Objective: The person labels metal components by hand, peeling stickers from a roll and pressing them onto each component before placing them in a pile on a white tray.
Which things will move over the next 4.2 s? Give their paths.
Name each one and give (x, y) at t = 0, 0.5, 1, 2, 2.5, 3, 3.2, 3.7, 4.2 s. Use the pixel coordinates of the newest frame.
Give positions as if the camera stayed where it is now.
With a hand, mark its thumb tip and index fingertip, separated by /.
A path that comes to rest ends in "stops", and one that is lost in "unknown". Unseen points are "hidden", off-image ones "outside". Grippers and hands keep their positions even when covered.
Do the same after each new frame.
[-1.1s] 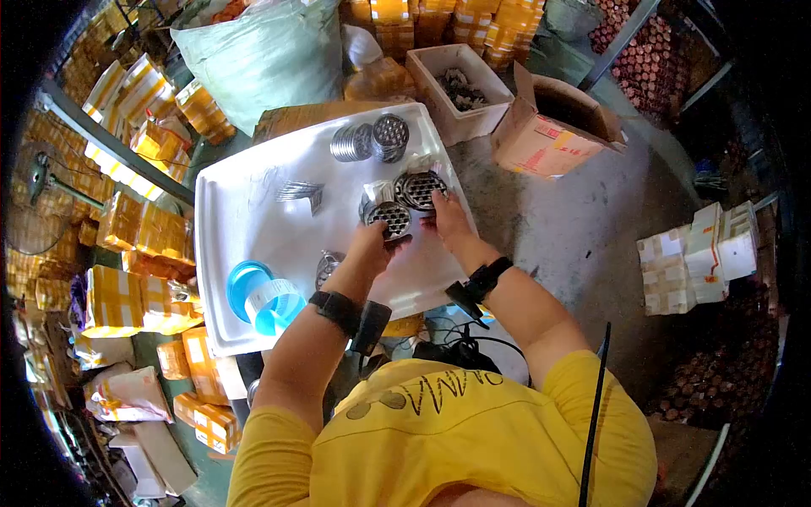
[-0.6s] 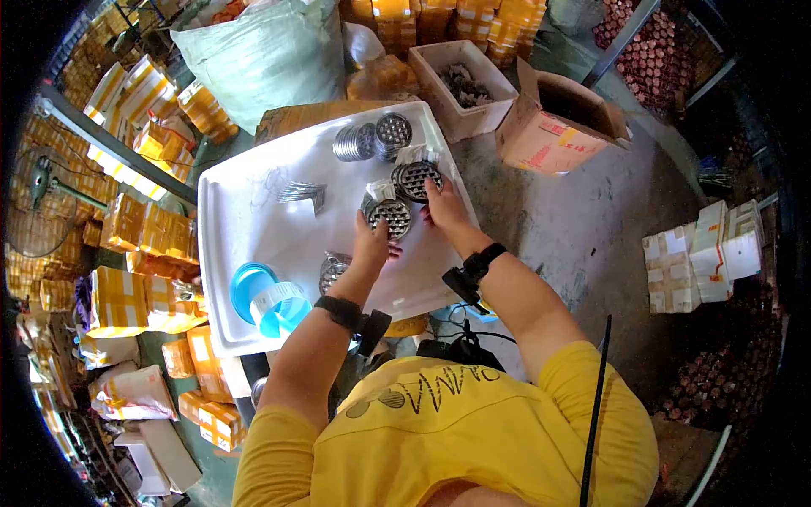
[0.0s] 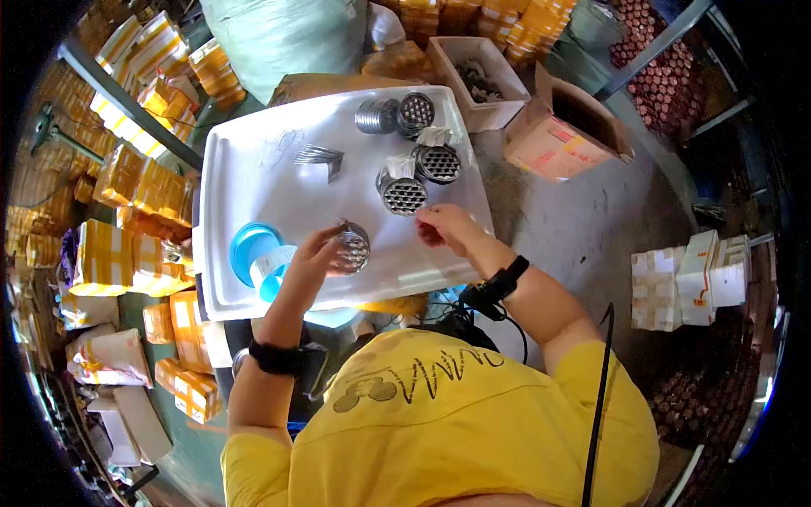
stack of perforated metal discs with labels: (403, 194) (403, 194) (391, 195) (386, 173) stops
blue-backed strip of white stickers: (271, 269) (271, 269) (271, 269) (271, 269) (284, 289) (259, 272) (275, 278) (272, 335) (229, 380)
left hand: (336, 239)/(343, 231) (338, 265)/(344, 254) (391, 196)/(386, 194) (337, 288)/(334, 276) (278, 312)/(262, 280) (225, 289)/(214, 268) (265, 307)/(250, 278) (271, 384)/(251, 323) (239, 397)/(227, 381)
right hand: (420, 207)/(418, 223) (413, 201)/(414, 211) (407, 185)/(403, 194) (360, 248)/(375, 241) (343, 260)/(349, 252) (280, 259)/(272, 258) (295, 269)/(282, 264) (292, 298)/(276, 301) (300, 384)/(278, 365)

